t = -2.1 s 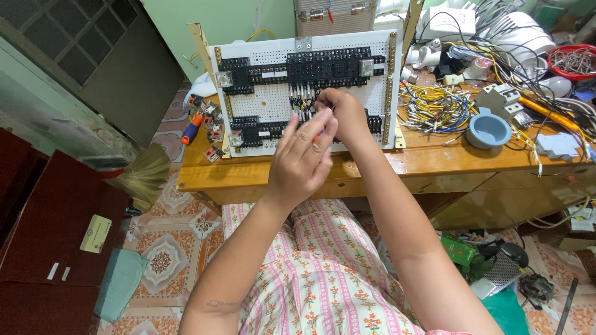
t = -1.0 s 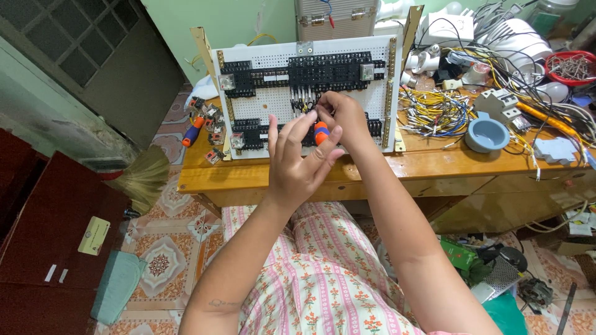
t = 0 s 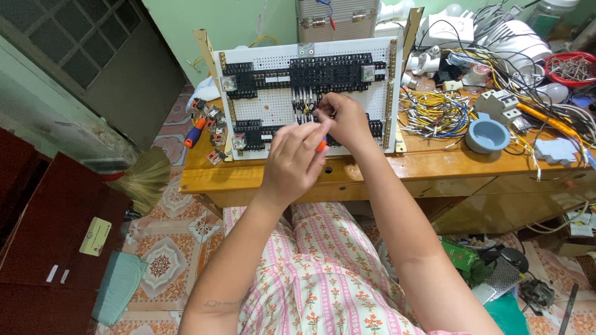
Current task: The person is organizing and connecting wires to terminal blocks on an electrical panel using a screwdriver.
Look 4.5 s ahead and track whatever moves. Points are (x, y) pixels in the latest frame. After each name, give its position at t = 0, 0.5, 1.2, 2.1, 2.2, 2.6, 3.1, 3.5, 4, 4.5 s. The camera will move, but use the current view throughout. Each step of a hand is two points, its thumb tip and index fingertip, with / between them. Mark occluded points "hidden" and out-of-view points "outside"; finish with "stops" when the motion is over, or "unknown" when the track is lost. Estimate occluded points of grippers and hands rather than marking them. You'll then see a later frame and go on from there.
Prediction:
orange and blue screwdriver: (320, 144) (323, 154) (320, 146) (295, 103) (299, 103) (308, 101) (298, 90) (304, 92) (311, 96) (310, 96)
left hand: (327, 148)/(331, 125) (331, 161)/(332, 141) (331, 153)/(327, 131) (292, 112)/(292, 92) (296, 113)/(299, 93) (304, 112)/(310, 95) (309, 102)/(322, 82) (317, 107)/(321, 91) (314, 99)/(311, 67) (318, 98)/(306, 60)

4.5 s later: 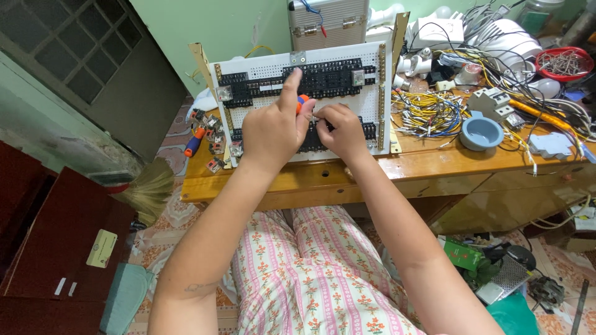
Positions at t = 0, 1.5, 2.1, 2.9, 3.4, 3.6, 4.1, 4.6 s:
orange and blue screwdriver: (302, 103) (310, 142) (314, 143) (316, 137) (317, 140) (320, 140) (314, 140) (311, 142)
left hand: (309, 105)/(296, 69) (310, 152)/(310, 143) (317, 152)/(311, 133) (324, 158)/(331, 129) (331, 155)/(327, 129) (327, 160)/(335, 137) (335, 156)/(326, 134) (318, 156)/(328, 132)

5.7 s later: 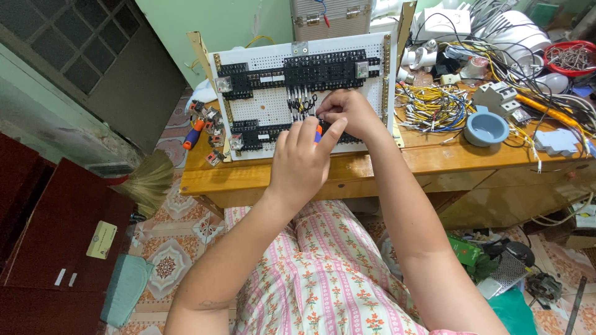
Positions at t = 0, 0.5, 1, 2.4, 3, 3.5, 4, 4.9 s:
orange and blue screwdriver: (318, 132) (316, 128) (315, 127) (316, 130) hidden hidden (316, 130) (260, 219)
left hand: (324, 144)/(344, 118) (317, 138)/(341, 115) (323, 136)/(338, 108) (327, 143)/(334, 110) (323, 136)/(326, 99) (330, 134)/(326, 114) (327, 133)/(314, 121) (267, 235)/(267, 219)

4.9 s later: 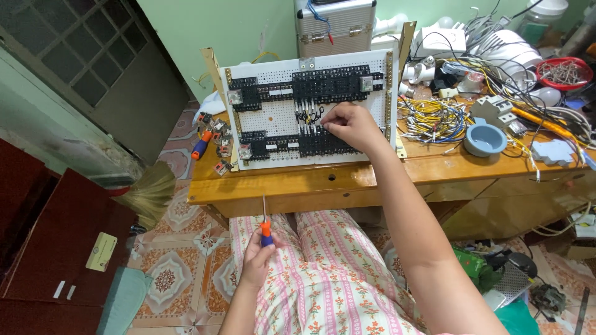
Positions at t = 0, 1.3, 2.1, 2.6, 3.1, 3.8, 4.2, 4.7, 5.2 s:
orange and blue screwdriver: (265, 230) (271, 240) (272, 238) (276, 238) (276, 238) stops
black jumper wire: hidden hidden (418, 107) (424, 91) (439, 64) hidden hidden hidden hidden
yellow jumper wire with white ends: hidden hidden hidden hidden hidden hidden (409, 118) (450, 79) (404, 131)
left hand: (273, 246)/(272, 230) (277, 239)/(279, 224) (278, 238)/(281, 224) (282, 239)/(286, 226) (283, 239)/(287, 226) (282, 241)/(286, 227) (283, 240)/(287, 227) (285, 240)/(288, 226) (285, 242)/(293, 235)
right hand: (326, 126)/(322, 125) (417, 119)/(411, 120) (410, 104)/(415, 113) (431, 77)/(431, 77) (457, 48)/(460, 46) (411, 117)/(415, 116) (405, 119)/(407, 123) (458, 54)/(453, 58) (402, 102)/(404, 114)

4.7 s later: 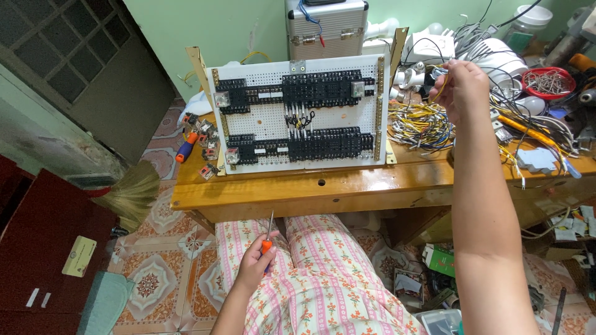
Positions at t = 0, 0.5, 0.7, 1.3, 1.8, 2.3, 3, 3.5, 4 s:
orange and blue screwdriver: (266, 246) (267, 249) (265, 247) (271, 243) (267, 242) (262, 255) (250, 263) (248, 251) (264, 258)
yellow jumper wire with white ends: (442, 87) (397, 140) (355, 196) (294, 238) (292, 251) (290, 260) (288, 262) (286, 257) (291, 256)
left hand: (274, 247)/(278, 232) (275, 249)/(283, 242) (273, 248)/(281, 241) (283, 242)/(287, 229) (285, 237)/(286, 239) (283, 249)/(285, 253) (270, 255)/(271, 257) (263, 243)/(267, 250) (281, 250)/(281, 254)
right hand: (451, 63)/(445, 66) (397, 110)/(398, 123) (363, 155)/(360, 164) (298, 228)/(296, 231) (294, 244)/(293, 248) (298, 266)/(297, 267) (301, 274)/(301, 269) (299, 274)/(296, 270) (298, 264)/(294, 266)

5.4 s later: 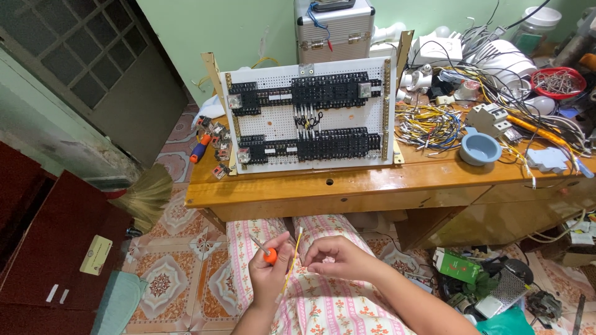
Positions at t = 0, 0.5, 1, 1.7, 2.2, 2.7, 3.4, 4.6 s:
orange and blue screwdriver: (269, 255) (303, 262) (296, 255) (295, 251) (297, 257) (308, 267) stops
yellow jumper wire with white ends: (292, 263) (323, 277) (317, 270) (312, 255) (310, 258) (322, 251) (325, 246) (329, 245)
left hand: (288, 247)/(286, 236) (319, 260)/(317, 253) (318, 257)/(310, 248) (309, 249)/(313, 251) (312, 254)/(314, 255) (319, 266)/(320, 258) (318, 268)/(322, 250) (313, 267)/(326, 254)
right hand: (309, 268)/(306, 265) (327, 261)/(303, 243) (317, 244)/(314, 242) (317, 254)/(310, 252) (319, 243)/(316, 239) (319, 240)/(320, 238) (325, 232)/(326, 229) (326, 231)/(322, 230)

